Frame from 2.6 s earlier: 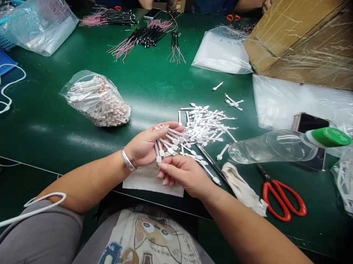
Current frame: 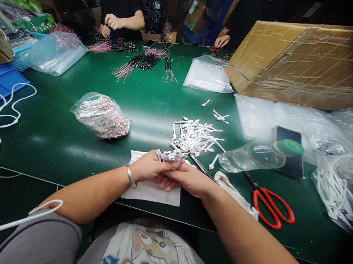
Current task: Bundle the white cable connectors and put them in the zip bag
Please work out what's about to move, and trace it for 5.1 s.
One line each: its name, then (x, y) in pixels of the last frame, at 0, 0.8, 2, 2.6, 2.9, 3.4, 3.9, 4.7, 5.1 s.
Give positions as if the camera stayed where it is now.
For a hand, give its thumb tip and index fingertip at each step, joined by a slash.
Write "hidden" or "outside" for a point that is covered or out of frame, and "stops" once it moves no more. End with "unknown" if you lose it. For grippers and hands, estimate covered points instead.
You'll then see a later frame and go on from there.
bunch of white cable connectors: (170, 156) (170, 154) (171, 155) (172, 155) (172, 155) (172, 156) (169, 166) (154, 179) hidden
left hand: (182, 164)/(179, 173) (176, 155)/(175, 163) (175, 154)/(175, 160) (178, 158)/(179, 166) (176, 153)/(178, 162) (158, 135)/(176, 158) (183, 176)/(187, 173) (145, 172)/(143, 173) (96, 105)/(98, 104)
right hand: (161, 170)/(157, 176) (164, 162)/(158, 168) (164, 162)/(157, 166) (162, 167)/(157, 172) (163, 165)/(156, 168) (163, 165)/(156, 166) (158, 178)/(156, 190) (159, 181)/(155, 186) (156, 164)/(154, 166)

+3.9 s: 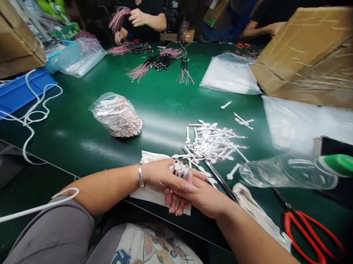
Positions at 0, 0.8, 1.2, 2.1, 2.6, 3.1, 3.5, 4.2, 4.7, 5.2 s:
bunch of white cable connectors: (180, 171) (163, 182) hidden hidden hidden hidden hidden hidden hidden hidden
clear zip bag of white connectors: (117, 116) (117, 116) (117, 116) (110, 120) (109, 117) (109, 116) (113, 114) (113, 112) (112, 107) (114, 110)
left hand: (197, 184)/(200, 181) (154, 174)/(153, 176) (110, 104)/(112, 104) (96, 109)/(94, 120) (94, 110)/(87, 113) (95, 106)/(87, 113) (97, 102)/(93, 112) (94, 107)/(94, 106) (88, 100)/(89, 99) (92, 106)/(94, 100)
right hand: (168, 182)/(165, 195) (169, 185)/(164, 190) (167, 167)/(163, 168) (103, 114)/(102, 107) (110, 116)/(111, 111) (107, 115)/(110, 109) (117, 97)/(127, 95) (127, 103)/(128, 96) (130, 95)/(129, 86) (122, 95)/(135, 90)

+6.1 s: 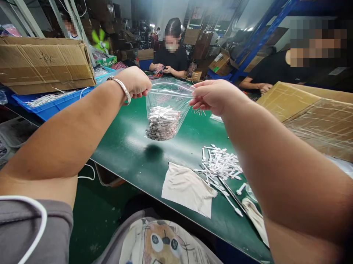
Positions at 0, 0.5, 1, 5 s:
clear zip bag of white connectors: (165, 112) (165, 116) (161, 127) (158, 122)
left hand: (147, 98)/(147, 98) (149, 98)/(148, 98) (147, 113)/(146, 112) (197, 157)/(195, 158)
right hand: (189, 100)/(187, 95) (189, 100)/(186, 95) (173, 106)/(173, 103) unknown

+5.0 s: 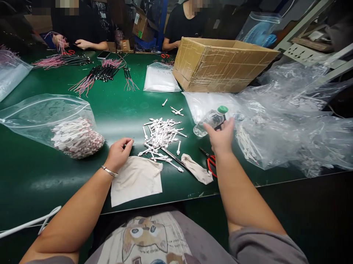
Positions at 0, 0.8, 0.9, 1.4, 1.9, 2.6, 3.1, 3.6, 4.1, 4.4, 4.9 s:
pile of loose white connectors: (162, 135) (152, 135) (151, 134) (150, 142) (154, 147) (156, 144) (158, 146) (157, 146) (158, 148) (163, 147) (152, 147)
black tweezers: (175, 159) (175, 159) (175, 159) (175, 159) (172, 165) (181, 164) (182, 164) (181, 163) hidden hidden hidden
left hand: (133, 142)/(134, 143) (136, 142)/(139, 142) (134, 141)/(137, 140) (128, 137)/(130, 136) (132, 144)/(134, 144) (127, 132)/(140, 119) (134, 143)/(138, 137) (136, 142)/(138, 139) (134, 142)/(135, 142) (134, 147)/(136, 147) (136, 147)/(134, 152)

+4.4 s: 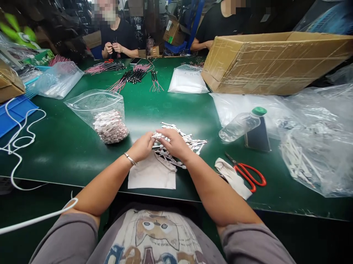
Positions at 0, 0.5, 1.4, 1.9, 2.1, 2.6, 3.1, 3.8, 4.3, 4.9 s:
pile of loose white connectors: (182, 143) (171, 143) (176, 137) stops
bunch of white cable connectors: (158, 137) (154, 137) (153, 141) (160, 144) (160, 144) (158, 146) (157, 150) (152, 145) (156, 142) (157, 153)
left hand: (154, 140)/(156, 141) (156, 139)/(154, 144) (158, 139)/(157, 143) (163, 147)/(164, 152) (164, 147)/(164, 152) (164, 148)/(161, 154) (158, 150)/(160, 154) (155, 139)/(160, 142) (160, 144)/(163, 145) (162, 158)/(166, 158)
right hand: (159, 140)/(156, 133) (171, 140)/(169, 138) (156, 151)/(158, 150) (165, 141)/(167, 138) (165, 141)/(164, 139) (164, 146)/(164, 145) (161, 149)/(156, 145) (158, 152)/(152, 151) (162, 146)/(162, 143) (160, 155)/(157, 147)

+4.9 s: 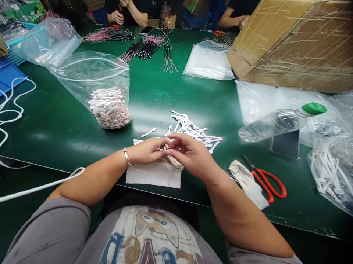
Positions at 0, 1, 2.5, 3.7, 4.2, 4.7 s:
bunch of white cable connectors: (164, 147) (158, 140) stops
left hand: (170, 154)/(175, 155) (159, 130)/(164, 127) (160, 128)/(165, 125) (159, 129)/(165, 126) (157, 128)/(163, 124) (159, 130)/(165, 127)
right hand: (168, 150)/(165, 140) (167, 138)/(167, 149) (175, 133)/(162, 150) (159, 150)/(159, 152) (163, 145)/(163, 153) (156, 158)/(159, 169)

